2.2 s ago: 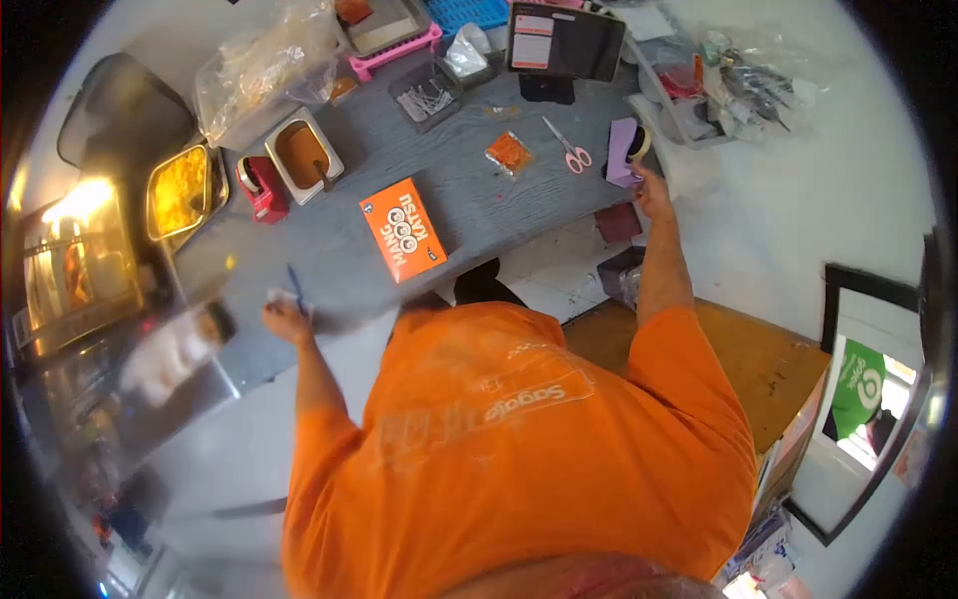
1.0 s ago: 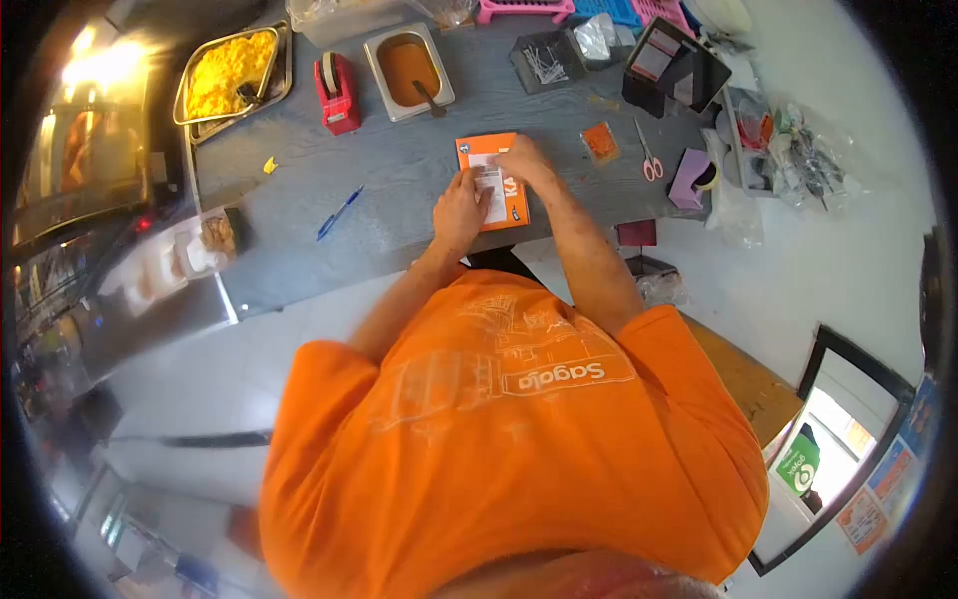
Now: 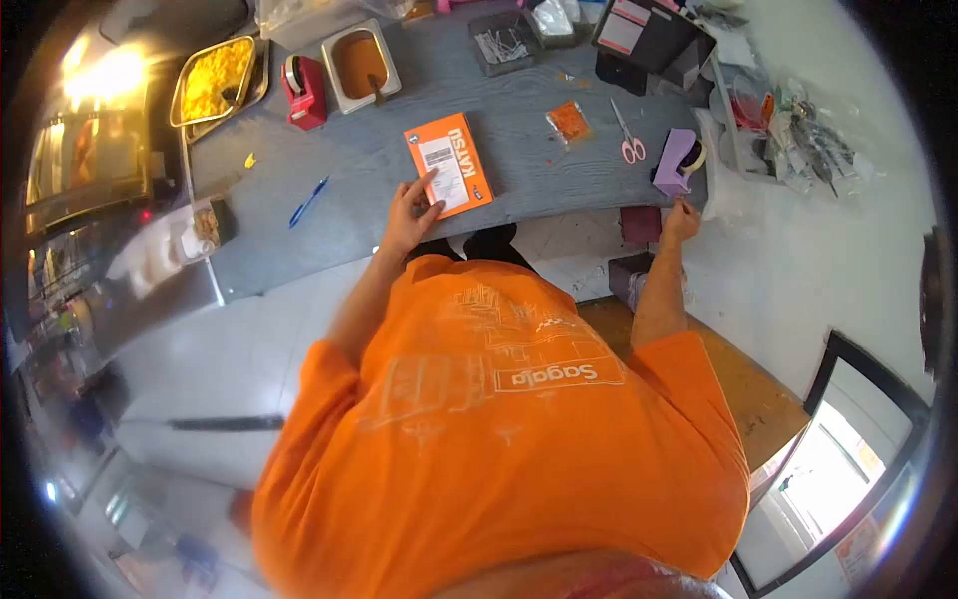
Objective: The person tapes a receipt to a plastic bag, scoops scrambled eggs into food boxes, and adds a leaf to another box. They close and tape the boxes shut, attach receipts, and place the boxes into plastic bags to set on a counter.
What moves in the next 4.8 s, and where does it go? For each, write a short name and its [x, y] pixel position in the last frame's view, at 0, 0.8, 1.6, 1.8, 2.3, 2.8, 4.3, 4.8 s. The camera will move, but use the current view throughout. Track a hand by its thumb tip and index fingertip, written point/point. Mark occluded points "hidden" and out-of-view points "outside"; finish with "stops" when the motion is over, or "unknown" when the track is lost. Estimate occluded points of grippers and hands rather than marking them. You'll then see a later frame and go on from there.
orange food box: [449, 165] [446, 162] [472, 153] [467, 158] [465, 162] [457, 184] [431, 166] [431, 166]
white paper receipt: [443, 174] [439, 169] [465, 155] [461, 162] [462, 167] [457, 183] [425, 176] [425, 176]
clear plastic carrier bag: hidden hidden hidden hidden hidden hidden [744, 202] [780, 264]
small clear plastic packet: hidden hidden outside outside [443, 48] [424, 136] hidden hidden
left hand: [440, 205]/[435, 173] [432, 199]/[424, 161] [471, 173]/[447, 142] [446, 164]/[431, 150] [439, 172]/[439, 168] [438, 174]/[441, 166] [541, 171]/[532, 139] [710, 219]/[723, 204]
right hand: [672, 195]/[675, 197] [461, 214]/[482, 192] [562, 18]/[567, 18] [573, 10]/[574, 13] [463, 91]/[464, 87] [446, 139]/[442, 122] [751, 186]/[752, 189] [768, 287]/[767, 281]

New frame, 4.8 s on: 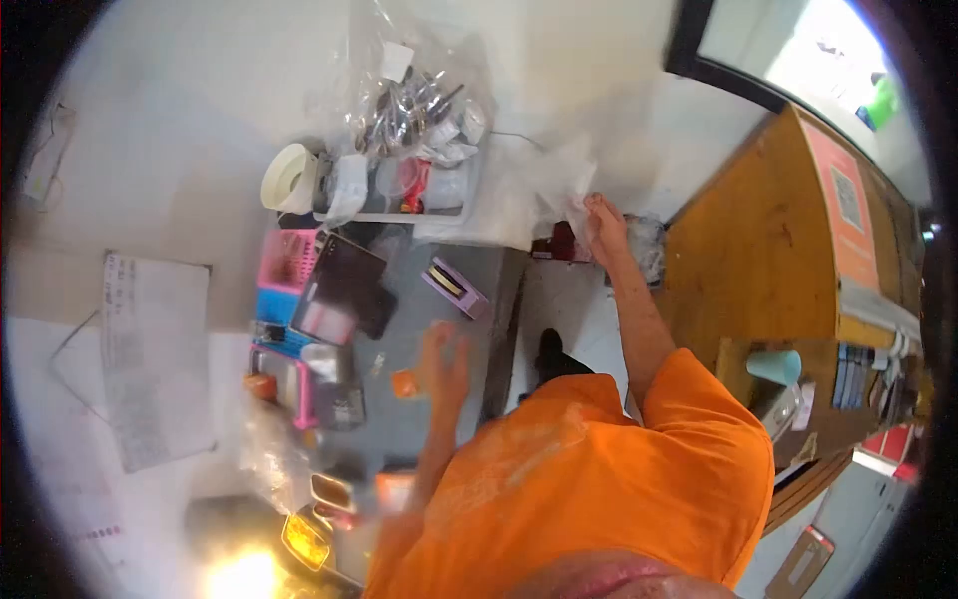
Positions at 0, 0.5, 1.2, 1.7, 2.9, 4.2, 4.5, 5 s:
clear plastic carrier bag: [563, 177] [589, 413] [502, 445] [438, 416] [668, 494] [589, 514] [507, 491] [451, 487]
clear plastic carrier bag: hidden hidden [504, 368] [416, 163] [409, 225] stops
left hand: [463, 345]/[448, 328] [559, 399]/[565, 392] [514, 451]/[506, 440] [453, 451]/[454, 445] [639, 493]/[639, 488] [566, 523]/[569, 514] [501, 512]/[500, 501] [434, 494]/[433, 493]
right hand: [591, 202]/[585, 199] [627, 399]/[641, 401] [507, 445]/[513, 436] [376, 171]/[401, 156] [708, 478]/[712, 459] [592, 480]/[610, 467] [499, 513]/[518, 502] [478, 469]/[490, 465]

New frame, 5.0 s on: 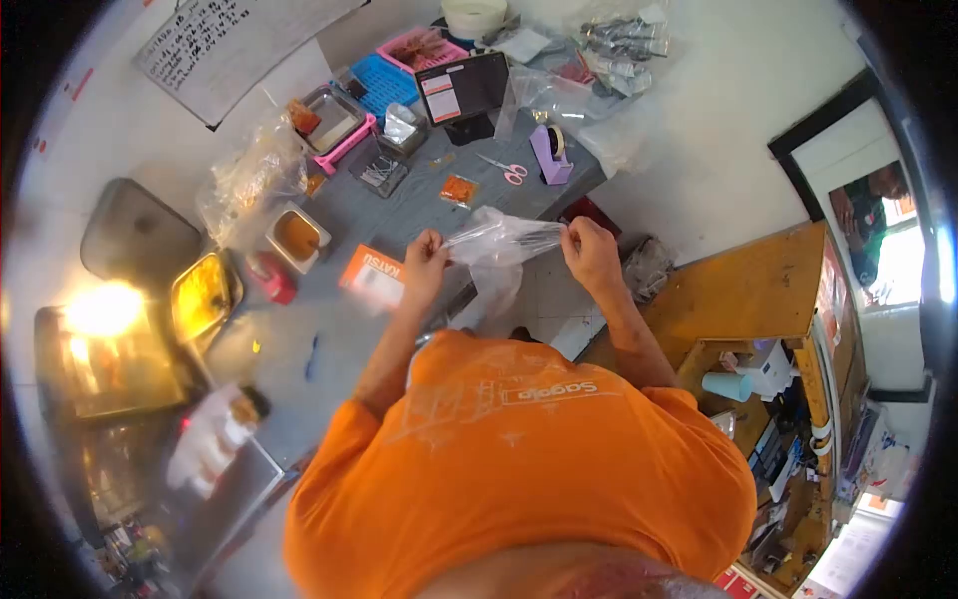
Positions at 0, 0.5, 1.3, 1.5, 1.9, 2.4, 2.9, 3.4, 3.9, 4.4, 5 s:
orange food box: [374, 277] [374, 277] [374, 277] [374, 277] [374, 277] [380, 278] [345, 308] [375, 305] [381, 298] [385, 279] [368, 280]
white paper receipt: [376, 286] [376, 286] [376, 286] [376, 286] [376, 286] [370, 282] [372, 296] [374, 311] [395, 290] [388, 268] [370, 280]
clear plastic carrier bag: [498, 252] [558, 244] [554, 248] [554, 178] [463, 341] [355, 412] [368, 322] [356, 304] [364, 311] [370, 278] [353, 264]
left hand: [458, 260]/[461, 257] [506, 237]/[501, 236] [482, 238]/[480, 222] [468, 251]/[465, 244] [428, 408]/[440, 396] [335, 425]/[332, 412] [326, 305]/[344, 290] [323, 326]/[327, 323] [395, 298]/[369, 270] [400, 313]/[381, 282] [377, 312]/[339, 287]
right hand: [554, 237]/[568, 238] [606, 222]/[622, 230] [608, 213]/[611, 202] [601, 203]/[610, 185] [529, 298]/[527, 304] [375, 301]/[367, 252] [364, 338]/[333, 298] [389, 316]/[351, 310] [395, 253]/[403, 251] [353, 212]/[349, 201] [391, 190]/[381, 172]

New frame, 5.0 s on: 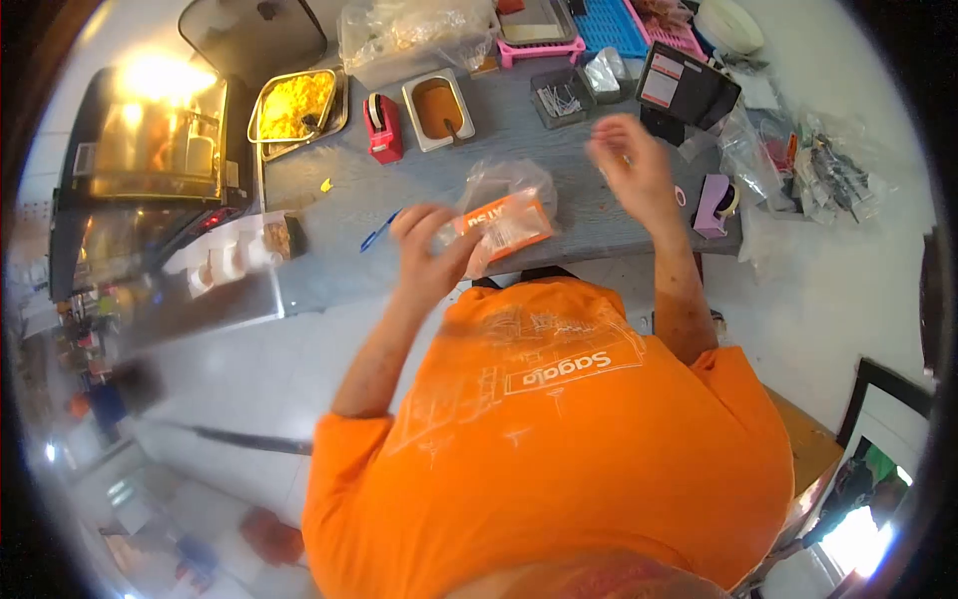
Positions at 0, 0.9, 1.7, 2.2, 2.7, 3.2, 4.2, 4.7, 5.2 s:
orange food box: [506, 228] [559, 206] [545, 186] [527, 216] [513, 230] [518, 223] [588, 231] [587, 238] [564, 221]
white paper receipt: [510, 232] [549, 205] [530, 194] [521, 214] [510, 220] [525, 203] hidden hidden hidden
clear plastic carrier bag: [504, 207] [533, 195] [525, 188] [505, 211] [509, 216] [494, 216] [567, 225] [573, 204] [547, 207]
left hand: [494, 265]/[479, 226] [511, 162]/[525, 151] [506, 196]/[496, 183] [512, 224]/[508, 227] [501, 228]/[498, 225] [507, 221]/[510, 233] [550, 251]/[548, 231] [553, 180]/[550, 180] [541, 205]/[524, 199]
right hand: [592, 161]/[594, 134] [561, 224]/[568, 189] [556, 83]/[553, 85] [543, 122]/[536, 122] [536, 222]/[533, 227] [518, 224]/[515, 226] [564, 262]/[569, 248] [813, 482]/[814, 488] [795, 472]/[794, 467]

